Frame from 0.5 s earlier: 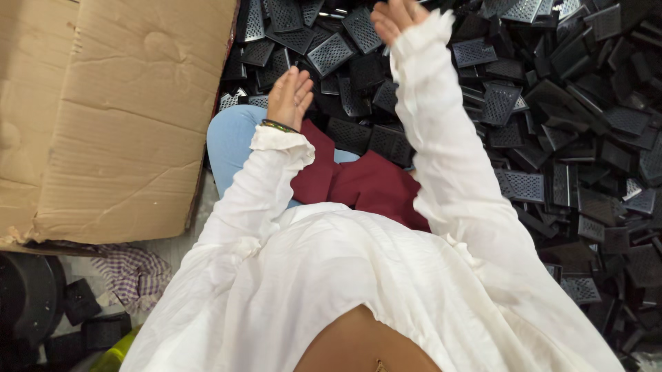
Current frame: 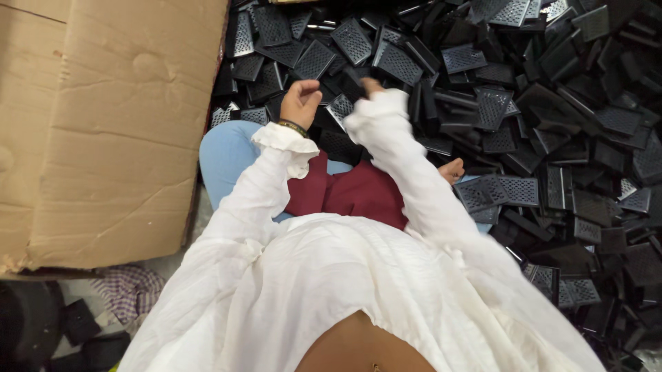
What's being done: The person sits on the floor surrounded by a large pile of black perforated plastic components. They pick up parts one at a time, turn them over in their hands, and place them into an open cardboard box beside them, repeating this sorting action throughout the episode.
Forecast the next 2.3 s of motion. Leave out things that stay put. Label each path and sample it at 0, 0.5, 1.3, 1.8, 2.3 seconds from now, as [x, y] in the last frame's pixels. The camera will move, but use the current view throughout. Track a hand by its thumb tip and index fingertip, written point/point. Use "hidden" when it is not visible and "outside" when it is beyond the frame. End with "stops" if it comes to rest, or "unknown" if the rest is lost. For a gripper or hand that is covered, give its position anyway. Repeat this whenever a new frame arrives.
black perforated plastic part: [353, 85] [413, 122] [429, 103] [343, 85] [340, 83]
black perforated plastic part: [398, 64] [395, 64] [408, 111] [335, 98] [328, 92]
left hand: [321, 90]/[317, 80] [415, 89]/[397, 71] [408, 132]/[409, 104] [301, 66]/[336, 62] [285, 49]/[330, 46]
right hand: [356, 115]/[362, 97] [402, 146]/[426, 122] [421, 118]/[440, 101] [338, 105]/[347, 80] [334, 107]/[339, 82]

